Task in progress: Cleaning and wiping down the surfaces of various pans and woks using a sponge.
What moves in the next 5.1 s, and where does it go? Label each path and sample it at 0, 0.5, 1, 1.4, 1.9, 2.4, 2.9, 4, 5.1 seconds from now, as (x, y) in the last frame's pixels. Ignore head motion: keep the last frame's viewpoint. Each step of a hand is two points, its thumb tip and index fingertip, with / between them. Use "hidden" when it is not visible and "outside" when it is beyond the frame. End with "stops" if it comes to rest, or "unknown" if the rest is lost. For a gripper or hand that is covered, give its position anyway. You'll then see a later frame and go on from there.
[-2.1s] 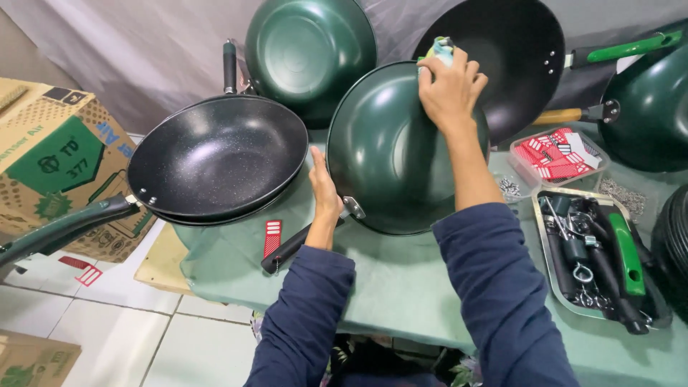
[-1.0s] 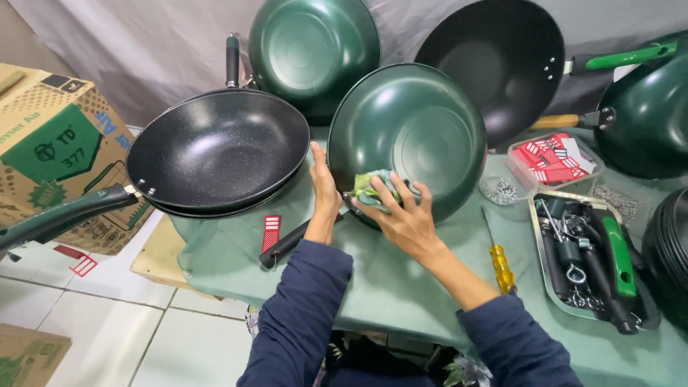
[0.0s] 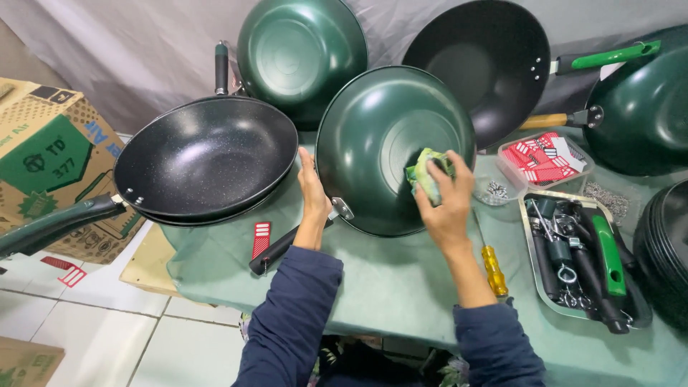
green and yellow wiping cloth: (428, 174) (447, 159) (424, 183) (408, 170) (416, 132) (430, 98) (338, 138) (473, 90) (403, 200)
right hand: (419, 183)/(430, 162) (439, 166)/(449, 151) (414, 197)/(419, 180) (394, 184)/(404, 165) (401, 145)/(413, 125) (417, 108)/(430, 85) (330, 155)/(326, 141) (461, 89)/(477, 73) (392, 215)/(391, 205)

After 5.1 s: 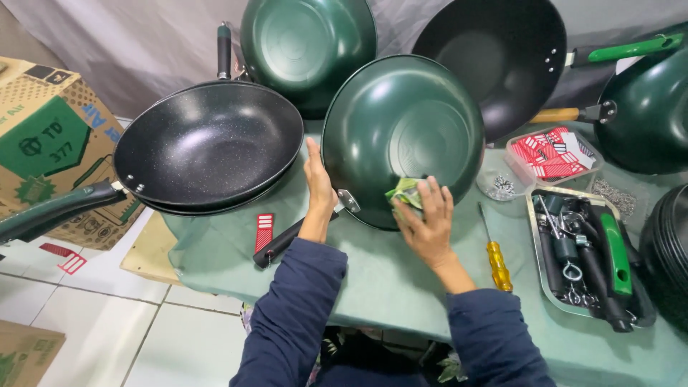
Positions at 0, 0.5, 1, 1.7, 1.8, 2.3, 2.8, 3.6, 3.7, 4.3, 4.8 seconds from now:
green wok with black interior and dark green handle: (403, 142) (409, 143) (436, 169) (431, 232) (427, 230) (413, 213) (412, 205) (411, 178) (412, 174) (415, 176) (420, 186)
green and yellow wiping cloth: (406, 195) (337, 164) (440, 113) (468, 307) (459, 314) (430, 298) (426, 289) (432, 244) stops
left hand: (308, 144)/(329, 149) (303, 155)/(341, 162) (386, 191)/(378, 188) (404, 286)/(390, 271) (395, 287)/(381, 273) (369, 273)/(362, 262) (335, 234)/(333, 227) (352, 228)/(348, 207) (352, 228)/(349, 204) (354, 231)/(351, 207) (342, 215)/(344, 200)
right hand: (394, 210)/(394, 199) (343, 173)/(328, 168) (422, 148)/(398, 105) (465, 299)/(444, 289) (453, 301)/(431, 291) (423, 292)/(406, 285) (418, 285)/(405, 280) (450, 201)/(460, 181) (474, 202)/(494, 182) (462, 215)/(470, 223) (483, 207)/(487, 215)

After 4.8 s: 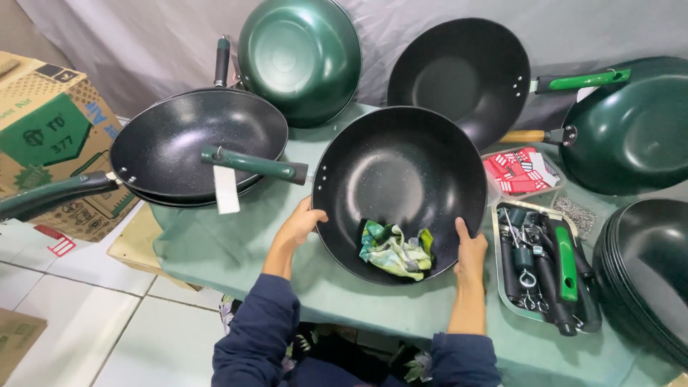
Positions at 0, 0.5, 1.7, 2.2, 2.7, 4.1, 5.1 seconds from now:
green wok with black interior and dark green handle: (400, 195) (413, 183) stops
green and yellow wiping cloth: (396, 250) (396, 250) (297, 122) (284, 121) (246, 105) (250, 113) (292, 118)
left hand: (325, 219)/(329, 204) (342, 197)/(334, 172) (341, 130)/(337, 125) (326, 140)/(325, 130) (277, 107)/(275, 100) (283, 110)/(275, 113) (325, 129)/(320, 127)

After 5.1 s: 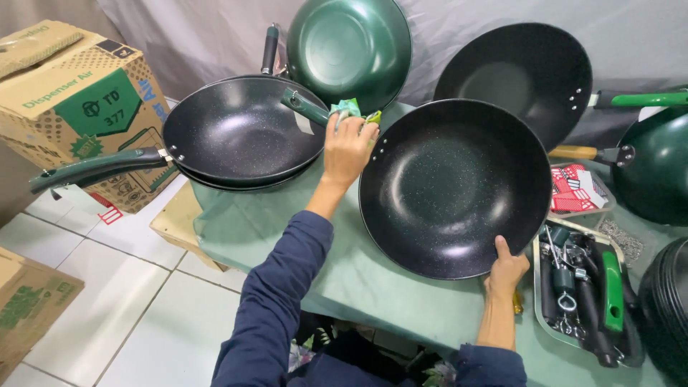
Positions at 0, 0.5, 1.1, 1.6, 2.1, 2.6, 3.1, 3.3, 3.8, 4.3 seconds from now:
green wok with black interior and dark green handle: (455, 189) (453, 191) (451, 194) (449, 193) (449, 192) (450, 192) (450, 189) (450, 189) (443, 191) (441, 193)
green and yellow wiping cloth: (353, 114) (333, 110) (300, 100) (293, 99) (323, 111) (336, 121) (311, 110) (342, 128) (417, 234) (417, 234)
left hand: (377, 127)/(372, 125) (357, 126)/(352, 123) (325, 112)/(323, 109) (314, 104)/(313, 100) (344, 123)/(343, 117) (354, 138)/(353, 134) (328, 122)/(328, 119) (352, 142)/(355, 136) (384, 191)/(383, 181) (371, 166)/(365, 165)

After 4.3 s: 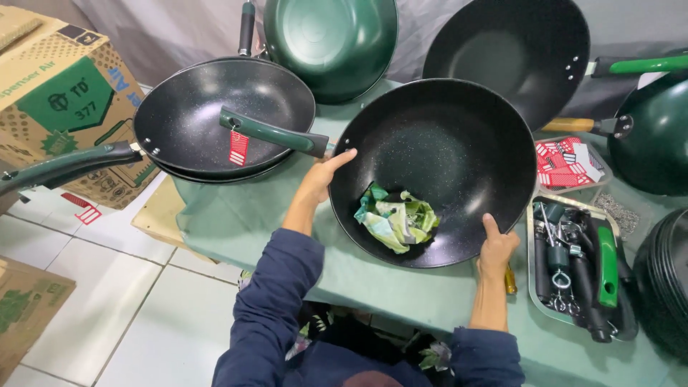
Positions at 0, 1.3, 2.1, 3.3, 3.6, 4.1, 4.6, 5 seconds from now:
green wok with black interior and dark green handle: (432, 173) (421, 152) (419, 153) (421, 151) stops
green and yellow wiping cloth: (396, 218) (409, 200) (395, 202) (403, 187) (429, 180) (372, 192) (334, 159) (416, 164)
left hand: (357, 149)/(352, 148) (346, 182)/(336, 171) (349, 208)/(350, 188) (353, 216)/(353, 196) stops
right hand: (481, 211)/(486, 219) (436, 202)/(451, 183) (392, 195)/(403, 170) (417, 197)/(423, 169) (434, 199)/(435, 172) (386, 213)/(376, 184) (351, 176)/(341, 150) (426, 179)/(421, 159)

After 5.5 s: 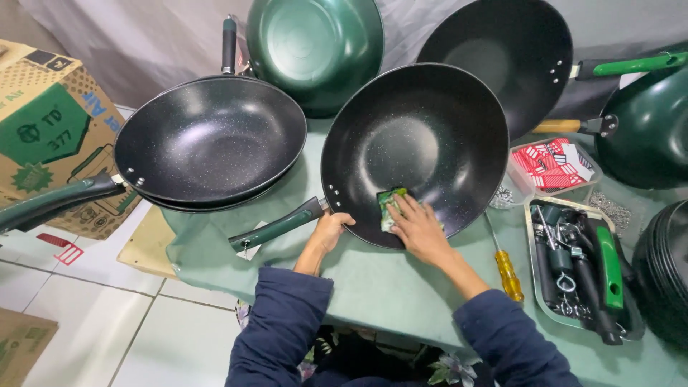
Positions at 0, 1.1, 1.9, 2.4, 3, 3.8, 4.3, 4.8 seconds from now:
green wok with black interior and dark green handle: (415, 156) (416, 156) (417, 156) (434, 170) (435, 170) (431, 170) (427, 169) (428, 165)
green and yellow wiping cloth: (393, 209) (347, 155) (365, 191) (337, 180) (342, 139) (384, 120) (389, 192) (386, 202)
left hand: (352, 224)/(350, 204) (355, 221)/(352, 205) (357, 221)/(356, 206) (359, 223)/(361, 212) stops
right hand: (390, 229)/(386, 206) (341, 176)/(337, 149) (363, 208)/(353, 190) (334, 198)/(330, 180) (336, 162)/(336, 138) (383, 136)/(364, 123) (383, 213)/(371, 196) (375, 228)/(375, 203)

